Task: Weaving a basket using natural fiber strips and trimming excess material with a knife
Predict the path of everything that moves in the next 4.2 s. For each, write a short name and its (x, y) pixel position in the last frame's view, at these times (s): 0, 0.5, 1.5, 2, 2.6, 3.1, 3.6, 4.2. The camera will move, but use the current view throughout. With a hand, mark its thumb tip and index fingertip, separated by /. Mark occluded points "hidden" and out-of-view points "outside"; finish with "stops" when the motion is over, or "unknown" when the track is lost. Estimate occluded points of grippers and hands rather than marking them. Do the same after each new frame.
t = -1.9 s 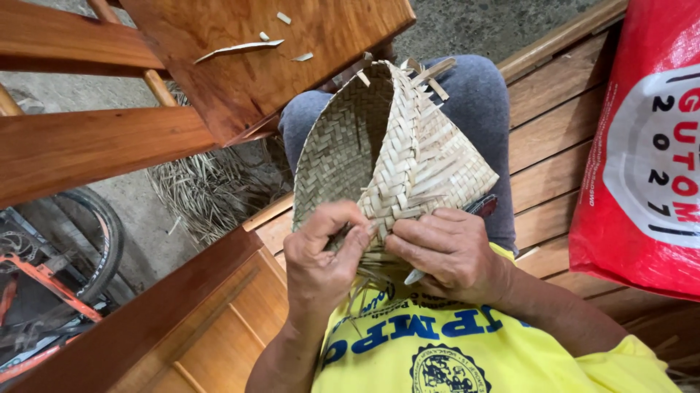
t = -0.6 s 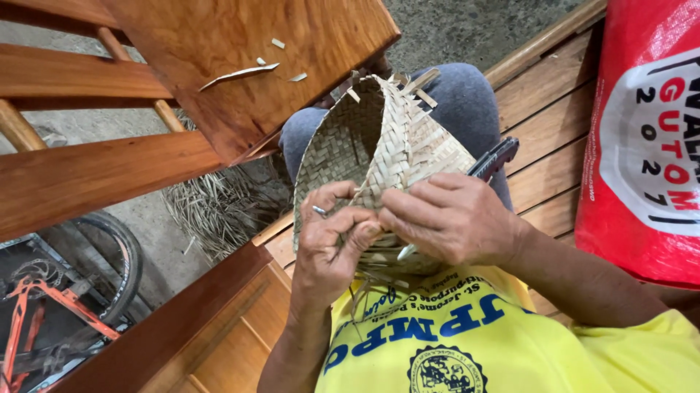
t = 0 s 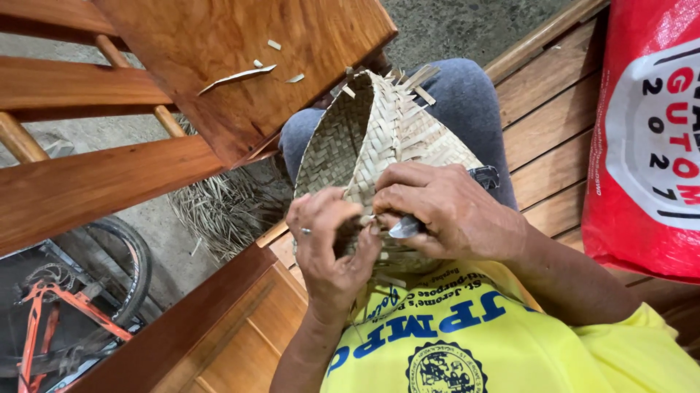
black-handled knife: (446, 201) (440, 194) (485, 198) (489, 198) (455, 194) (499, 183) (451, 193) (451, 193)
left hand: (370, 224)/(358, 213) (363, 220)/(357, 220) (354, 223)/(350, 226) (356, 223)/(350, 226) (354, 225)/(348, 229) (357, 228)/(356, 235) (356, 230)/(350, 236) (353, 231)/(350, 236)
right hand: (377, 222)/(377, 212) (401, 237)/(390, 204) (403, 217)/(410, 213) (402, 221)/(410, 210) (387, 215)/(403, 210) (403, 215)/(413, 217) (386, 214)/(396, 212) (386, 212)/(400, 209)

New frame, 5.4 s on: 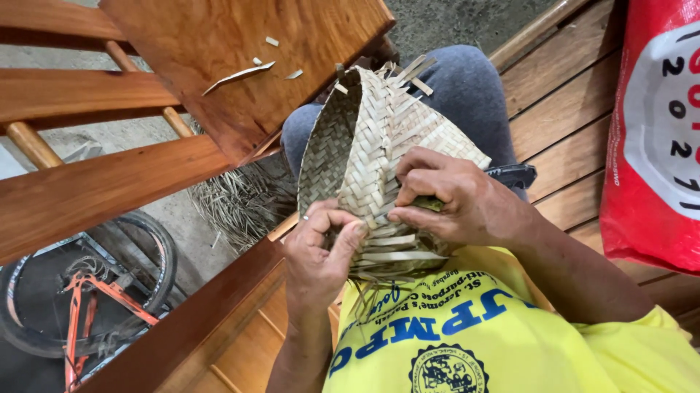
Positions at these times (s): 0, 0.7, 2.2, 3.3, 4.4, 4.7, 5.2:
woven palm-leaf basket: (383, 169) (385, 169) (365, 188) (421, 149) (421, 192) (427, 170) (410, 179)
black-handled knife: (470, 186) (480, 195) (468, 204) (550, 125) hidden hidden (531, 198)
left hand: (362, 225)/(358, 227) (377, 220)/(369, 215) (407, 189)/(390, 218) (249, 93)/(270, 73) (340, 167)/(346, 129) (312, 244)/(320, 228) (329, 222)/(321, 212)
right hand: (392, 211)/(398, 207) (404, 211)/(407, 209) (451, 188)/(450, 183) (545, 65)/(525, 78) (537, 79)/(529, 100) (611, 122)/(603, 132) (492, 183)/(495, 186)

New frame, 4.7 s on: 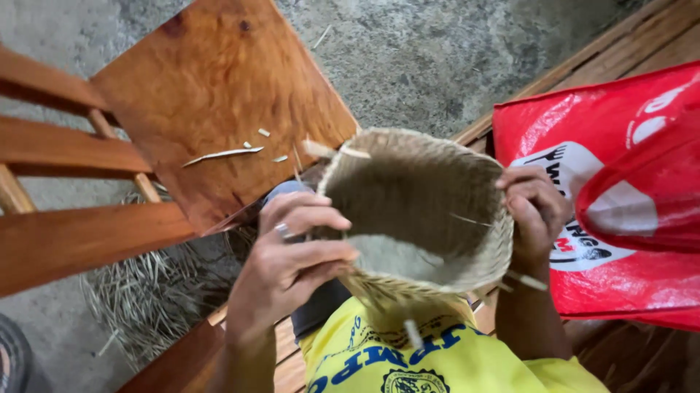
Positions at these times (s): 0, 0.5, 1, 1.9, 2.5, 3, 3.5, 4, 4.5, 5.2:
woven palm-leaf basket: (418, 221) (388, 239) (387, 250) (381, 264) (375, 196) (355, 200) (362, 212) stops
black-handled knife: hidden (474, 249) (511, 258) (516, 217) (500, 350) (372, 298) (358, 301) (366, 314) (351, 309) (342, 308)
left hand: (351, 267)/(355, 255) (341, 263)/(330, 258) (324, 196)/(338, 174) (328, 198)/(328, 193) (276, 215)/(275, 218) (291, 273)/(290, 276) (304, 289)/(304, 288) (315, 295)/(309, 296) (311, 299)/(290, 290) (301, 293)/(285, 289)
right hand: (512, 198)/(507, 205) (448, 240)/(448, 243) (523, 217)/(513, 228) (521, 206)/(521, 190) (496, 374)/(468, 327) (369, 320)/(362, 281) (355, 313)/(346, 280) (363, 334)/(359, 297) (349, 319)/(347, 299) (341, 313)/(336, 294)

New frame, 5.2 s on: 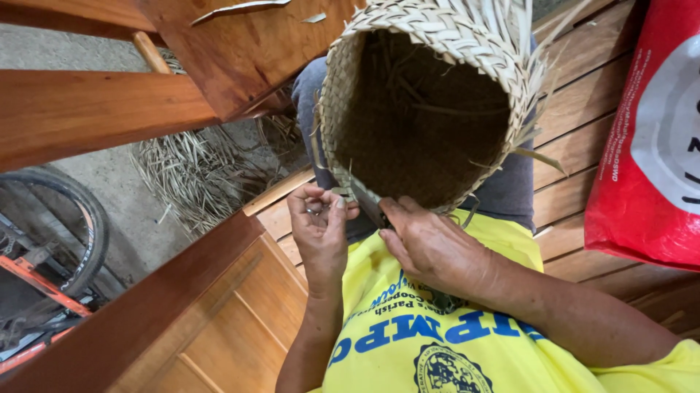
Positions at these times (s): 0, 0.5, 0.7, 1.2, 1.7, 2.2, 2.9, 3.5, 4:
woven palm-leaf basket: (422, 104) (422, 102) (421, 101) (420, 96) (423, 98) (429, 90) (431, 95) (432, 94) (433, 100)
black-handled knife: (386, 222) (383, 220) (380, 219) (371, 217) (369, 215) (375, 215) (375, 218) (372, 216) (371, 222)
left hand: (338, 199)/(319, 192) (337, 197)/(319, 189) (337, 197)/(318, 188) (341, 196)/(309, 189) (348, 194)/(325, 196) (312, 180)/(313, 160) (330, 179)/(334, 176) (327, 175)/(329, 171) (334, 177)/(336, 177)
right hand: (385, 228)/(380, 204) (380, 227)/(376, 201) (378, 225)/(372, 199) (368, 226)/(361, 194) (366, 224)/(358, 194) (365, 213)/(360, 174) (366, 211)/(357, 183) (361, 212)/(352, 183) (360, 213)/(349, 188)

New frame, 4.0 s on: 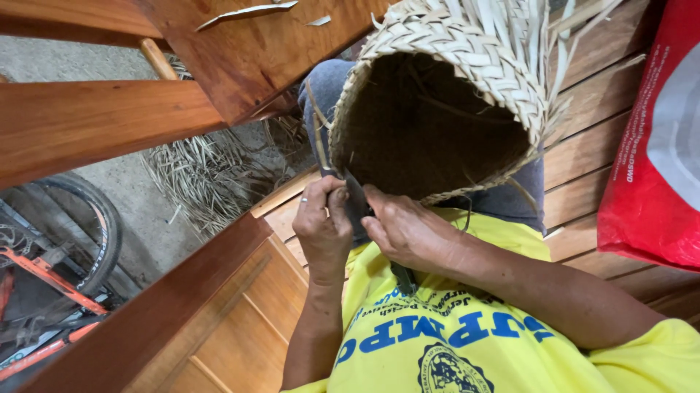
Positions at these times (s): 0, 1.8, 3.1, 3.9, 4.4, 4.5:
woven palm-leaf basket: (440, 107) (449, 101) (477, 50) (412, 85) (391, 87) (392, 86)
black-handled knife: (377, 229) (375, 227) (509, 152) (470, 188) hidden hidden
left hand: (340, 185)/(342, 185) outside (460, 163)/(506, 138) (422, 199)/(417, 191) (383, 184)/(383, 176) (407, 186)/(406, 176)
right hand: (366, 221)/(356, 195) (369, 236)/(358, 226) (505, 164)/(507, 154) (473, 202)/(465, 192) (451, 200)/(461, 198) (443, 193)/(449, 163)

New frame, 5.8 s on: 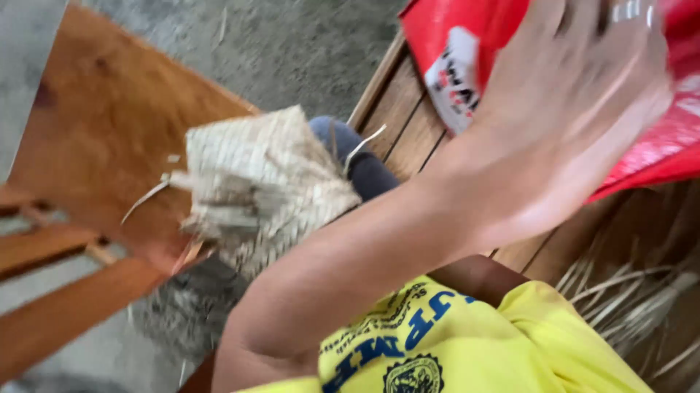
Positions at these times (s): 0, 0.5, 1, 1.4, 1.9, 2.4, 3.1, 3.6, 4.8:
woven palm-leaf basket: (268, 186) (261, 188) (261, 231) (277, 242) (262, 240) (292, 202) (276, 201) (279, 206) (294, 194)
black-handled knife: hidden (350, 244) (397, 213) (394, 211) (355, 218) (331, 134) (282, 135) (297, 180) (362, 118)
left hand: (618, 77)/(642, 41) (222, 233)/(240, 201) (157, 257)/(139, 219) (200, 275)/(182, 247) (211, 288)/(196, 293) (317, 286)/(324, 266) (331, 272)/(340, 260) (340, 280)/(352, 283) (320, 286)/(343, 276)
right hand: (364, 213)/(359, 204) (357, 257)/(337, 246) (363, 227)/(370, 187) (356, 220)/(360, 199) (326, 214)/(315, 185) (292, 144)/(288, 132) (246, 141)/(237, 139) (274, 181)/(267, 161) (319, 131)/(329, 122)

